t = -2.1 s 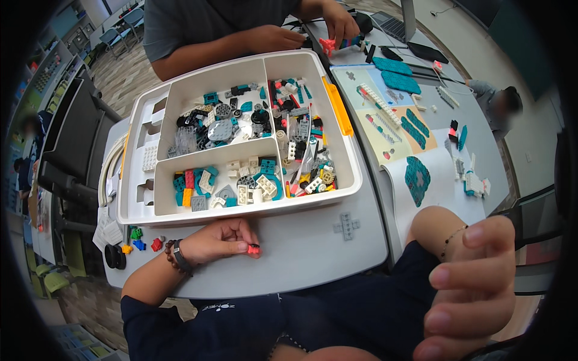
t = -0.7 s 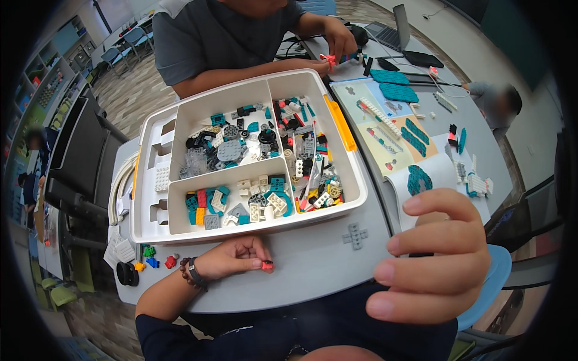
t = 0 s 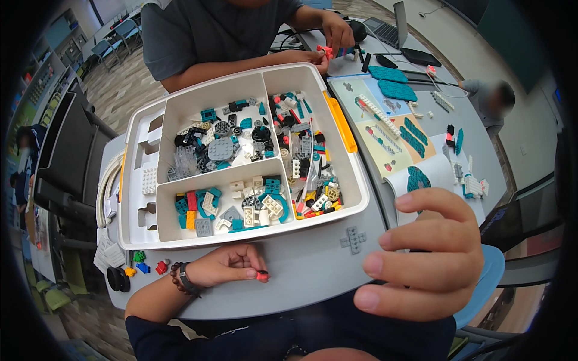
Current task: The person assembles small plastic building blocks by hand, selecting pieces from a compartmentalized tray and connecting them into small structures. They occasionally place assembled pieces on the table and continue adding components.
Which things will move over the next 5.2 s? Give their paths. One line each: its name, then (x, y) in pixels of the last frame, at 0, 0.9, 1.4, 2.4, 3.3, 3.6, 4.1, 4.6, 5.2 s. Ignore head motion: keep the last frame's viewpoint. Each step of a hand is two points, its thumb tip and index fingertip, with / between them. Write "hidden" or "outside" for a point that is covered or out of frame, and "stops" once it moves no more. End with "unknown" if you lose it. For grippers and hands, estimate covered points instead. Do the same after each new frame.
coral-faced block figure with multicolored stacked body: (336, 52) (336, 52) (336, 52) (336, 52) (336, 52) (336, 52) (437, 111) stops
left hand: (254, 276)/(256, 272) (252, 280)/(254, 274) (246, 284)/(250, 277) (250, 284)/(251, 283) (253, 276)/(257, 271) stops
right hand: (379, 275)/(356, 293) (373, 146)/(361, 139) (335, 191)/(324, 186) (331, 199)/(331, 193) (397, 59)/(400, 58) (436, 74)/(437, 73) (432, 113)/(431, 106) stops

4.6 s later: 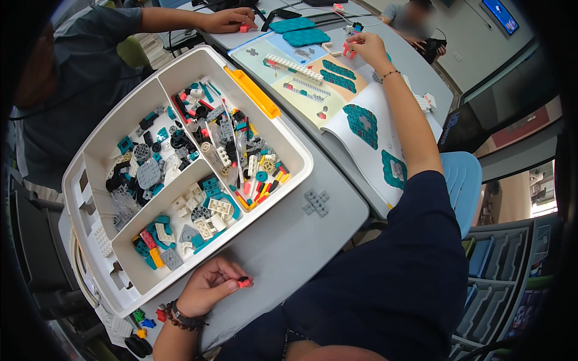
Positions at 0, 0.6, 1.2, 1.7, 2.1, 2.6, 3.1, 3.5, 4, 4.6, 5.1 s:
small coral and black block piece: (245, 282) (244, 283) (244, 283) (245, 283) (246, 275) (243, 269) (240, 264) stops
coral-faced block figure with multicolored stacked body: (351, 43) (352, 42) (352, 42) (352, 42) (361, 39) (287, 58) (123, 259) (133, 250) (151, 257) (161, 303) (171, 309)
round black and white eye tile: hidden hidden hidden hidden hidden hidden (80, 238) (98, 226) (143, 215) (158, 293) (192, 329)
left hand: (236, 285)/(235, 278) (237, 286)/(236, 279) (236, 284)/(235, 279) (236, 286)/(235, 279) (243, 283)/(240, 273) (245, 286)/(248, 278) (183, 283)/(60, 252) (164, 272)/(82, 236) (161, 297)/(108, 228) (184, 335)/(110, 265) (220, 333)/(154, 294)
right hand: (349, 45)/(349, 42) (345, 46)/(346, 40) (347, 46)/(346, 38) (346, 43)/(348, 35) (361, 31)/(367, 22) (352, 12)/outside (85, 241)/(56, 209) (88, 228)/(82, 197) (150, 214)/(124, 181) (169, 294)/(125, 272) (211, 328)/(174, 321)

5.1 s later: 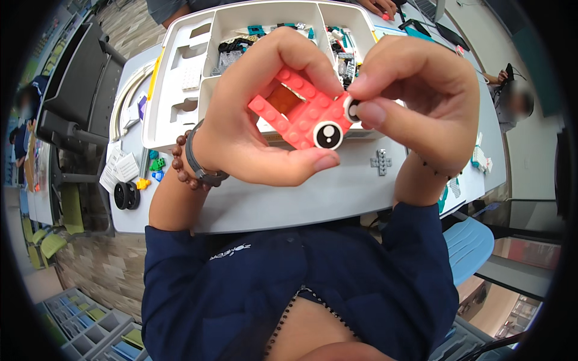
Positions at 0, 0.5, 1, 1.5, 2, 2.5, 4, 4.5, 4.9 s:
coral-faced block figure with multicolored stacked body: (303, 110) (259, 118) (245, 109) (261, 114) (260, 21) (403, 13) (461, 74) (458, 69) (453, 73)
round black and white eye tile: (352, 109) (340, 123) (316, 113) (313, 119) outside outside hidden hidden hidden
left hand: (320, 160)/(322, 80) (307, 185)/(317, 82) (290, 158)/(303, 54) (303, 150)/(308, 79) (299, 46)/outside (414, 45)/outside (285, 179)/(305, 169) stops
right hand: (367, 117)/(361, 86) (346, 142)/(348, 100) (321, 126)/(321, 91) (311, 120)/(318, 77) (342, 20)/(329, 1) (379, 56)/(390, 23) (465, 86)/(466, 73) (465, 82)/(464, 70) (462, 84)/(460, 76)

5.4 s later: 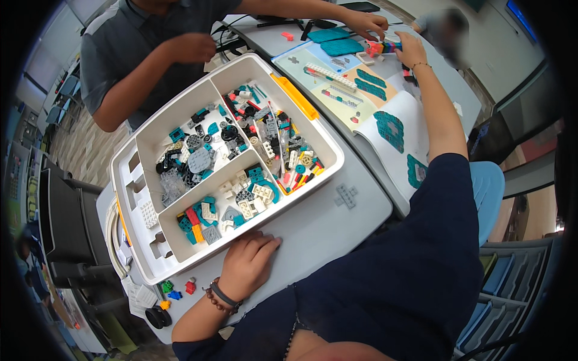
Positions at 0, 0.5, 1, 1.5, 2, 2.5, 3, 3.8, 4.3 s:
right hand: (397, 48)/(396, 33) (390, 157)/(384, 137) outside (395, 354)/(399, 354) (383, 337)/(382, 329) (388, 338)/(385, 329) (426, 355)/(427, 347) (454, 351)/(448, 349) (512, 145)/(489, 137)

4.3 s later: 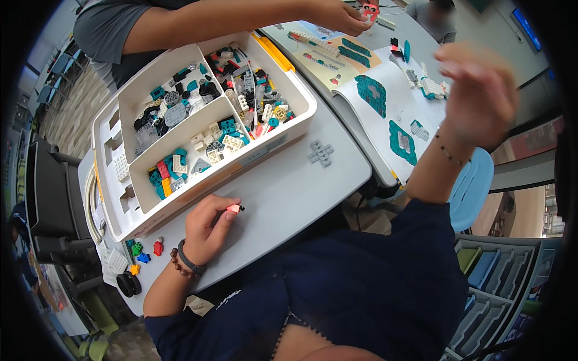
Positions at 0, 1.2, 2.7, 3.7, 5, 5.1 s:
small coral and black block piece: (236, 209) (303, 130) (259, 200) (250, 198) (246, 195) (246, 195)
left hand: (233, 214)/(234, 204) (289, 128)/(302, 121) (254, 199)/(271, 206) (253, 197)/(263, 207) (250, 192)/(262, 203) (249, 192)/(262, 205)
right hand: (496, 80)/(469, 70) (324, 156)/(328, 140) (359, 78)/(350, 78) (360, 76)/(354, 76) stops

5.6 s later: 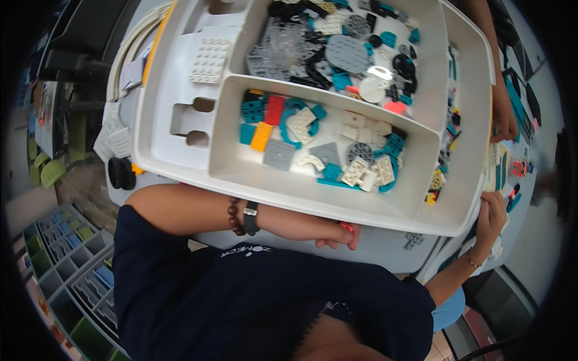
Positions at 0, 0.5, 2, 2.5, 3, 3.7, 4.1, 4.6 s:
small coral and black block piece: (347, 227) (343, 228) (327, 222) (328, 222) (331, 224) (333, 227) (337, 231) (339, 232)
left hand: (355, 238)/(350, 248) (350, 236)/(346, 246) (331, 232)/(328, 240) (332, 229)/(329, 240) (338, 232)/(334, 244) (341, 234)/(336, 245) (342, 227)/(341, 242) (344, 229)/(346, 242)

